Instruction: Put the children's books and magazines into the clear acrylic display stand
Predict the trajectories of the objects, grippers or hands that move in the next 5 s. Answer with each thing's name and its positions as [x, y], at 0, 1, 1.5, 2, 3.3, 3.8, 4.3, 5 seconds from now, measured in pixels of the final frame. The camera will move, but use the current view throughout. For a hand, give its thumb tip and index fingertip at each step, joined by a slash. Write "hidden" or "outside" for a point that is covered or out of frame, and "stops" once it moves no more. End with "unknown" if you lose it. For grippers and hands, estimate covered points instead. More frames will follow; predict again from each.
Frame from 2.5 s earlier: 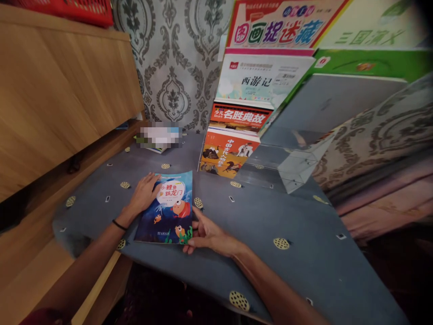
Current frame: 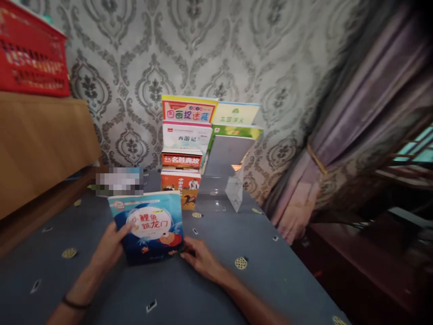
blue children's book with carp cover: [150, 229] [145, 234] [145, 233] [148, 235] [138, 253] [147, 280] [156, 271] [154, 271]
left hand: [137, 221]/[138, 215] [145, 250]/[143, 225] [144, 254]/[143, 225] [144, 245]/[143, 225] [135, 253]/[143, 240] [132, 266]/[143, 250] [117, 275]/[142, 257] [133, 267]/[136, 255]
right hand: [179, 256]/[177, 254] [176, 261]/[180, 266] [175, 266]/[177, 270] [178, 273]/[178, 273] [184, 244]/[181, 246] [183, 230]/[172, 228] [171, 220]/[163, 221] [129, 245]/[120, 235]

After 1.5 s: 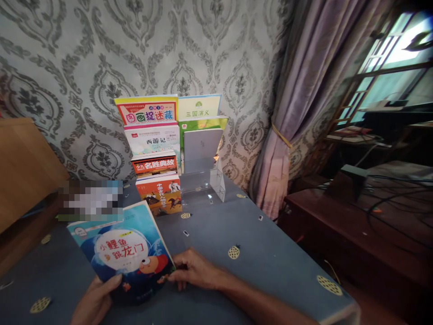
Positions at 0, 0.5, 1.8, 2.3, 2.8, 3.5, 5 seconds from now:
blue children's book with carp cover: [127, 255] [131, 257] [121, 281] [139, 307] [149, 291] [147, 292] [146, 296]
left hand: [127, 281]/[126, 246] [127, 269]/[126, 245] [112, 287]/[123, 266] [117, 299]/[129, 274] [102, 313]/[131, 281] [121, 297]/[124, 281] [121, 283]/[126, 273]
right hand: [164, 282]/[170, 284] [167, 290]/[171, 287] [172, 254]/[170, 257] [172, 237]/[160, 239] [159, 230]/[151, 233] [115, 272]/[101, 265] [151, 251]/[146, 236]

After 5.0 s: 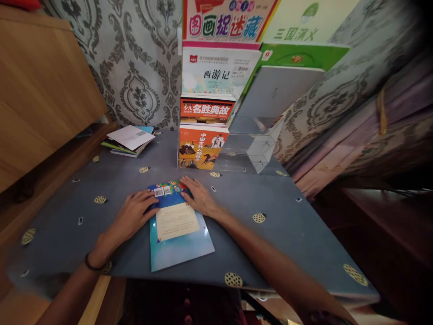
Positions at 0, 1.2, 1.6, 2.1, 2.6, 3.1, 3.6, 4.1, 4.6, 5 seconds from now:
left hand: [158, 207]/[160, 202] [183, 187]/[192, 184] [184, 187]/[193, 185] [185, 187]/[193, 184] [185, 187]/[193, 184] [186, 187]/[192, 185] [185, 188]/[192, 184] [186, 188]/[192, 185] [190, 203]/[198, 200] [190, 199]/[196, 194]
right hand: [182, 193]/[178, 180] [200, 204]/[187, 199] [206, 215]/[192, 211] [216, 234]/[196, 227] [227, 256]/[200, 241] [150, 310]/[137, 282] [151, 319]/[147, 271] [195, 287]/[191, 252] [208, 279]/[200, 251] [211, 278]/[200, 251]

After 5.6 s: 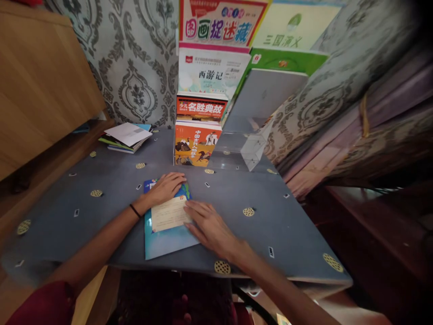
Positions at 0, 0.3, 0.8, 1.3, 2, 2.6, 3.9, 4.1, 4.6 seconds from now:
blue children's book with carp cover: [170, 216] [172, 213] [171, 213] [179, 202] [159, 169] [230, 155] [289, 96] [327, 52] [322, 44]
left hand: [180, 184]/[187, 182] [169, 185]/[176, 178] [144, 221]/[166, 222] [148, 203]/[162, 197] [147, 172]/[130, 182] [216, 152]/[191, 163] [276, 97]/[257, 100] [287, 61]/[274, 64] [284, 54]/[275, 53]
right hand: [186, 223]/[181, 211] [181, 191]/[175, 182] [182, 189]/[175, 180] [187, 183]/[178, 177] [185, 180]/[179, 177] [239, 173]/[234, 167] [289, 133]/[288, 119] unknown

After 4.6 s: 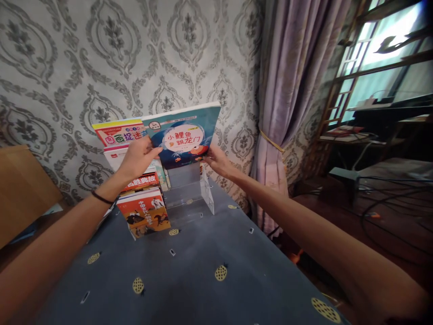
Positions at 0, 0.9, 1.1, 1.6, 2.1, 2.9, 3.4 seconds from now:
blue children's book with carp cover: [183, 139] [185, 142] [186, 144] [185, 145] [186, 146] [211, 172] [209, 170]
left hand: [164, 148]/[162, 147] [167, 151]/[166, 149] [168, 152]/[166, 151] [168, 152]/[167, 151] [169, 153]/[168, 151] [175, 173]/[180, 172] [171, 176]/[178, 175]

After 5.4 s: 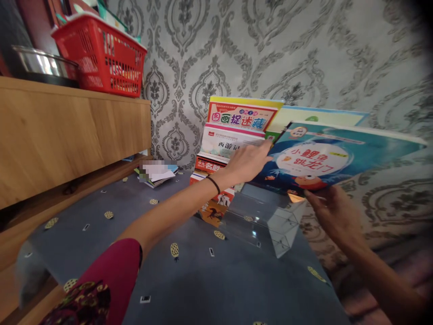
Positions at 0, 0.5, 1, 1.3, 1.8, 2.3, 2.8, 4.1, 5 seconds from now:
blue children's book with carp cover: [313, 162] [311, 159] [316, 162] [305, 160] [298, 167] [294, 168] [286, 173] [283, 172] [281, 172]
left hand: [272, 154]/[267, 149] [270, 154]/[273, 145] [267, 155]/[269, 147] [269, 155]/[269, 146] [266, 159]/[263, 155] [275, 145]/[269, 147] [276, 136]/[281, 141] [273, 135]/[268, 139] [269, 132]/[267, 138]
right hand: [303, 190]/[308, 188] [301, 190]/[308, 189] [303, 185]/[310, 183] [309, 185]/[315, 180] [309, 188]/[310, 183] [310, 192]/[309, 185] [311, 193]/[305, 187] [306, 198]/[301, 192] [306, 202]/[299, 196]

